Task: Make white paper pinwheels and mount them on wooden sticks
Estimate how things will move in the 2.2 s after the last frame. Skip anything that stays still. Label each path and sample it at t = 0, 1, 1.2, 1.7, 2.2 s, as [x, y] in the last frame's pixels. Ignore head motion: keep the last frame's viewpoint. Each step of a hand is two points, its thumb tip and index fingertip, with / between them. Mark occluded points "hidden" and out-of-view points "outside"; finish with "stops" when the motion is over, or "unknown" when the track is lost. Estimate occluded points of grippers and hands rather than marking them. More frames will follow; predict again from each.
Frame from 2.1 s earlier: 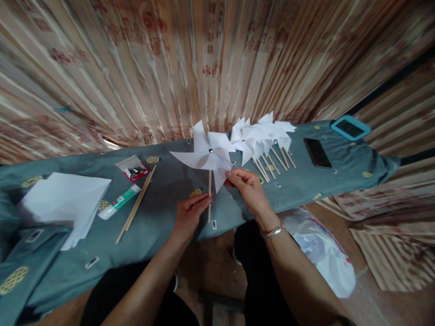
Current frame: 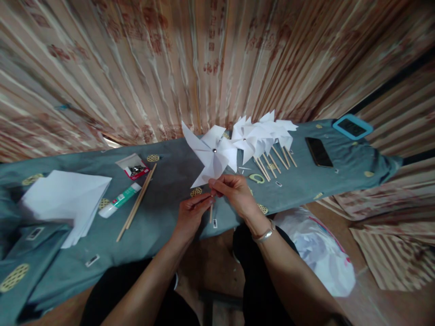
white paper pinwheel on a wooden stick: [213, 155] [203, 153] [207, 151] [226, 139] [235, 139]
left hand: [216, 198]/[213, 193] [212, 195]/[210, 191] [216, 197]/[213, 191] [213, 200]/[211, 195] [203, 206]/[203, 200]
right hand: [208, 180]/[213, 192] [201, 188]/[203, 194] [206, 184]/[208, 190] [233, 168]/[233, 171] [245, 163]/[246, 165]

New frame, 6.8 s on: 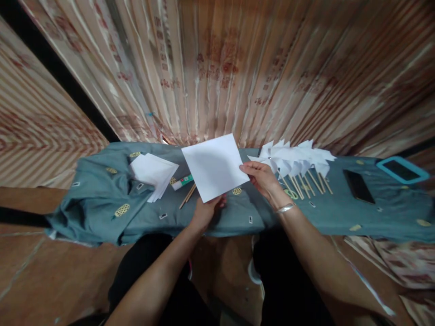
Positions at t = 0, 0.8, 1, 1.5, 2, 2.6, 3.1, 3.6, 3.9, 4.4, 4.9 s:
white square paper sheet: [215, 167] [228, 180] [227, 182] [161, 157] [160, 168] stops
white square paper sheet: hidden hidden hidden [242, 171] [243, 178] [243, 210] [243, 208] [243, 209] [242, 207] [242, 201] [245, 195]
left hand: [225, 193]/[225, 192] [222, 186]/[218, 188] [220, 186]/[216, 187] [159, 167]/[157, 177] [163, 181]/[167, 182] [225, 195]/[221, 189] [232, 198]/[238, 191] [233, 198]/[237, 191] [233, 198]/[237, 191] [246, 227]/[249, 216] [246, 210]/[246, 214]
right hand: [238, 167]/[242, 167] [252, 180]/[252, 182] [250, 181]/[251, 183] [259, 176]/[263, 175] [261, 177]/[265, 176] [254, 193]/[254, 193] [243, 184]/[241, 185] [242, 184]/[239, 184] [252, 187]/[249, 185] [271, 196]/[268, 197] [309, 252]/[297, 259]

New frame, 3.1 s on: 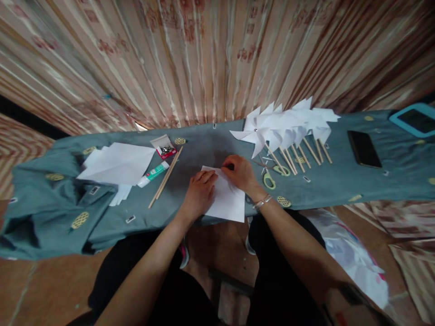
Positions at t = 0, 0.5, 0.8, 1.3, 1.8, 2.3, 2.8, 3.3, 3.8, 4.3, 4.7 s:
white square paper sheet: [225, 196] [225, 196] [224, 195] [221, 190] [221, 184] [221, 186] [215, 186] [118, 156] [123, 164] stops
white square paper sheet: hidden hidden hidden hidden hidden hidden [225, 210] [216, 198] [219, 198] [219, 198] [221, 195]
left hand: [212, 187]/[219, 177] [212, 187]/[218, 177] [212, 187]/[217, 178] [227, 218]/[231, 206] [223, 202]/[225, 205] [224, 208]/[224, 206] [216, 206]/[221, 200] [72, 174]/[73, 164] [126, 185]/[133, 176] [149, 183]/[150, 168] [223, 225]/[228, 211]
right hand: [224, 168]/[221, 169] [223, 168]/[219, 168] [236, 169]/[231, 169] [250, 183]/[248, 184] [277, 292]/[263, 292] [235, 201]/[235, 203] [234, 196]/[234, 197] [231, 196]/[228, 184] [228, 204]/[225, 194] [232, 205]/[228, 196] [250, 207]/[232, 196]

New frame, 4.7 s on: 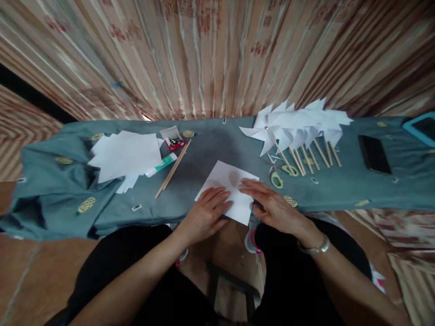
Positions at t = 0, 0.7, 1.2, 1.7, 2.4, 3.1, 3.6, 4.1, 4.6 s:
white square paper sheet: [228, 190] [230, 185] [225, 183] [222, 182] [222, 182] [222, 182] [222, 182] [223, 179] [224, 179]
left hand: [229, 219]/[234, 206] [226, 204]/[228, 202] [221, 204]/[229, 186] [229, 221]/[231, 196] [227, 222]/[229, 196] [226, 222]/[228, 197] [226, 221]/[227, 195] [224, 218]/[226, 193] [223, 216]/[225, 194]
right hand: [257, 204]/[239, 191] [246, 198]/[248, 202] [242, 182]/[242, 184] [235, 175]/[235, 177] [235, 174]/[236, 176] [235, 174]/[235, 176] [235, 172]/[234, 171] [228, 186]/[244, 165] [256, 183]/[270, 164]

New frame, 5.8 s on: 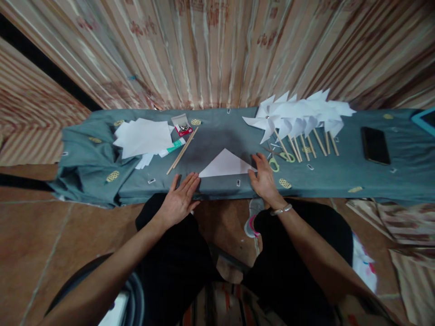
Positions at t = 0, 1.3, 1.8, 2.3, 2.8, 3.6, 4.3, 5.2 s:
white square paper sheet: [226, 165] [230, 165] [224, 163] [223, 163] [224, 163] [237, 166] [231, 174] [224, 167]
left hand: [199, 199]/[202, 178] [224, 169]/[215, 145] [217, 167]/[222, 149] [219, 167]/[222, 147] [218, 167]/[223, 168] [227, 181]/[234, 180] [220, 192]/[225, 190] [230, 193]/[233, 175]
right hand: [250, 170]/[251, 156] [239, 168]/[238, 163] [228, 169]/[228, 167] [228, 169]/[228, 168] [232, 166]/[231, 166] [257, 168]/[254, 153] [252, 187]/[244, 185] [240, 162]/[238, 165]

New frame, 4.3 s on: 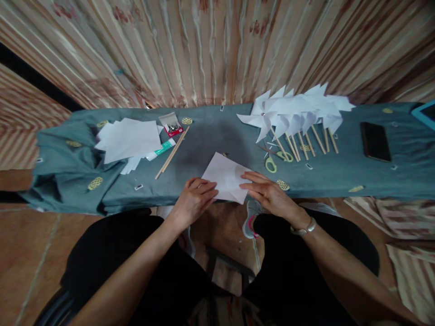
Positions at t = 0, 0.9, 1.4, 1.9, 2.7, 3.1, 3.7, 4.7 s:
white square paper sheet: [225, 177] [217, 169] [217, 168] [217, 169] [218, 167] [221, 168] [221, 171] [216, 170]
left hand: [214, 197]/[219, 194] [224, 197]/[227, 178] [225, 198]/[226, 177] unknown
right hand: [247, 191]/[238, 188] [234, 164]/[232, 167] [233, 162]/[232, 166] [233, 162]/[233, 166] [228, 176]/[234, 157] [246, 173]/[252, 154] [255, 172]/[258, 154] [239, 167]/[237, 166]

